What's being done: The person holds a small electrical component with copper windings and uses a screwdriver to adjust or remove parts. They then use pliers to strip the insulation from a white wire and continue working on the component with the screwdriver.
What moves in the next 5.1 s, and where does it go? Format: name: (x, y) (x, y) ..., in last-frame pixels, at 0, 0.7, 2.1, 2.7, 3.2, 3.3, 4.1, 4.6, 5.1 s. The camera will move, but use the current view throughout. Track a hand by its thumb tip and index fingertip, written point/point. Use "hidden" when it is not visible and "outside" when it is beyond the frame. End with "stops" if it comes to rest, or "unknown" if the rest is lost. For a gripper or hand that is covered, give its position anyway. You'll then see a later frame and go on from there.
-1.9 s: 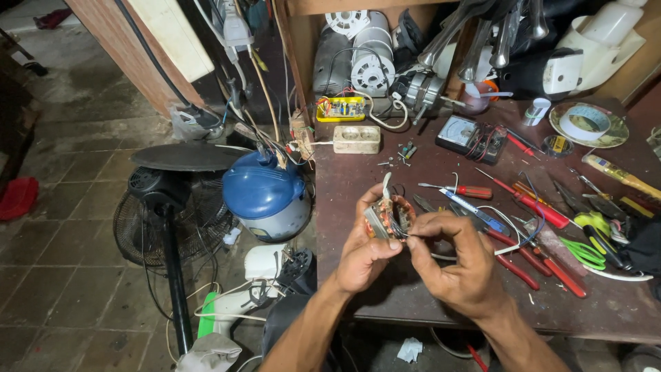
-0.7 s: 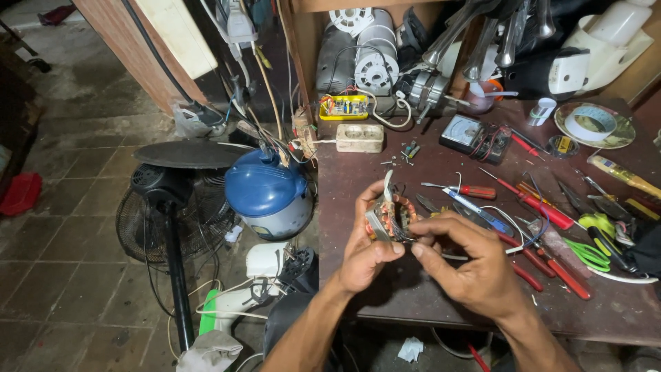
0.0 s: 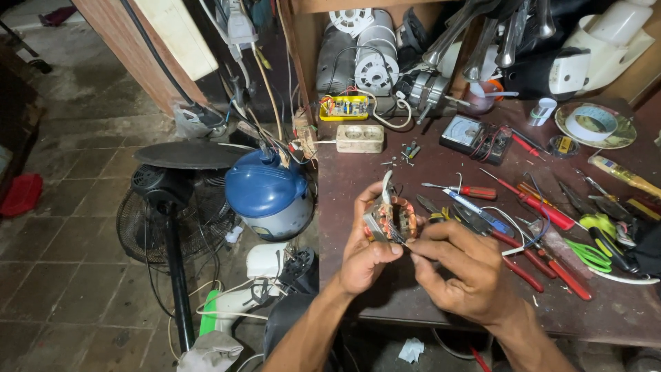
left hand: (398, 251)/(385, 185) (410, 257)/(394, 192) (405, 246)/(392, 190) (404, 247)/(390, 189) (402, 249)/(387, 190) (404, 248)/(387, 189) (408, 251)/(389, 192) (411, 251)/(393, 193) (411, 250)/(397, 194)
right hand: (416, 253)/(412, 244) (425, 251)/(434, 232) (421, 242)/(418, 234) (418, 248)/(413, 232) (418, 248)/(413, 239) (421, 245)/(420, 243) (425, 244)/(420, 231) (431, 243)/(432, 242) (430, 237)/(428, 229)

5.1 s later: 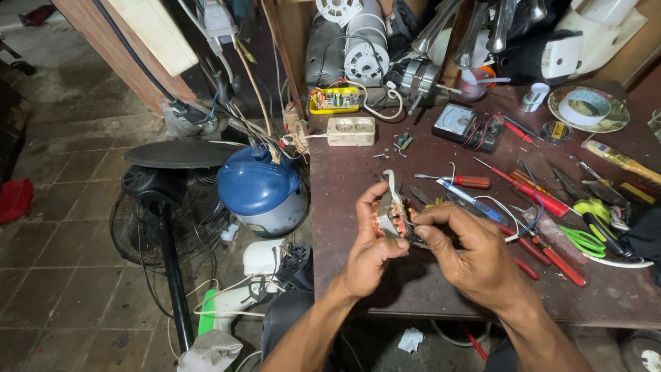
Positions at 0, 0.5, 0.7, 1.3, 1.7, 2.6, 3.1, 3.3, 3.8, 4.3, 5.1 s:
motor stator with copper windings and white cord: (391, 219) (390, 217) (387, 217) (388, 218) (389, 218) (393, 210) (402, 214) (402, 214) (402, 216) (402, 217) (361, 195)
left hand: (404, 244)/(388, 187) (380, 235)/(399, 196) (378, 237)/(388, 190) (384, 242)/(378, 186) (387, 239)/(381, 188) (384, 218)/(389, 190) (401, 230)/(389, 193) (397, 228)/(387, 190) (402, 238)/(386, 191) (406, 241)/(386, 189) (347, 193)/(363, 180)
right hand: (422, 231)/(420, 222) (418, 241)/(416, 229) (403, 246)/(409, 236) (412, 240)/(415, 241) (415, 236)/(418, 233) (423, 224)/(436, 217) (435, 221)/(444, 229) (439, 221)/(448, 215) (433, 228)/(433, 218) (431, 229)/(435, 221) (607, 222)/(596, 216)

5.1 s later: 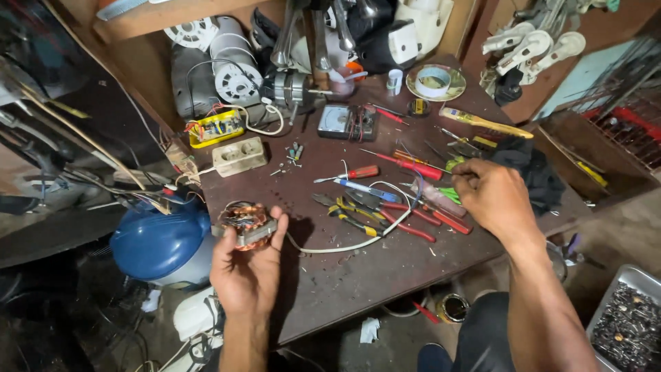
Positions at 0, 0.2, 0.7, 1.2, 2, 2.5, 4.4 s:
motor stator with copper windings and white cord: (248, 226) (250, 227) (250, 231) (246, 242) (270, 242) (225, 246) hidden
black cloth rag: (532, 174) (532, 174) (532, 174) (532, 174) (576, 149) (519, 156) (522, 175)
left hand: (230, 231)/(247, 210) (239, 235)/(250, 211) (241, 240)/(251, 217) (235, 247)/(243, 228) (248, 244)/(257, 235) (195, 247)/(215, 227) (287, 188)/(298, 179)
right hand: (460, 179)/(453, 175) (454, 188)/(444, 183) (353, 277)/(358, 271) (473, 191)/(469, 182) (599, 138)/(600, 130) (536, 170)/(545, 133) outside

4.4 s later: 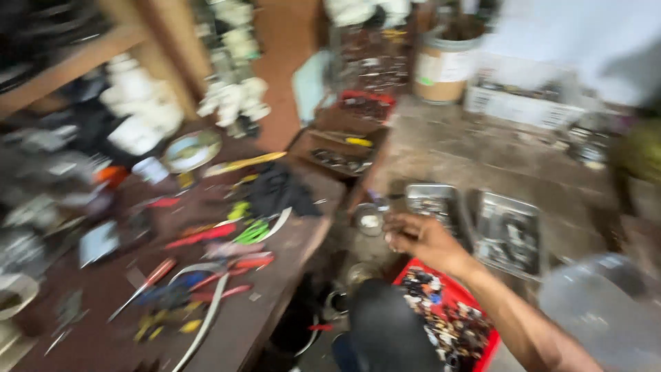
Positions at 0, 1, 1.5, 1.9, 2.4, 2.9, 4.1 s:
black cloth rag: (279, 190) (279, 190) (279, 190) (279, 190) (279, 190) (279, 190) (331, 115)
left hand: (47, 367)/(54, 348) outside outside outside outside outside outside
right hand: (388, 242)/(385, 220) (192, 256)/(191, 251) (189, 278)/(181, 274) (214, 229)/(209, 221) (163, 264)/(159, 254) (197, 209)/(199, 199) (367, 110)/(352, 99)

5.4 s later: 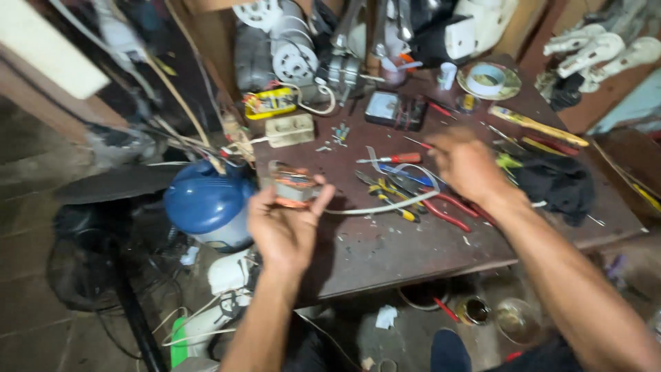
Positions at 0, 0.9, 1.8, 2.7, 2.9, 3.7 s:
motor stator with copper windings and white cord: (293, 186) (267, 195) (279, 113) (270, 138) (268, 140) (269, 146)
left hand: (270, 184)/(285, 173) (304, 219)/(259, 164) (326, 134)/(284, 96) (306, 148)/(272, 123) (306, 152)/(262, 118) (305, 159)/(249, 116)
right hand: (439, 156)/(430, 143) (320, 217)/(292, 184) (320, 137)/(296, 116) (317, 159)/(296, 138) (317, 163)/(296, 141) (317, 171)/(298, 145)

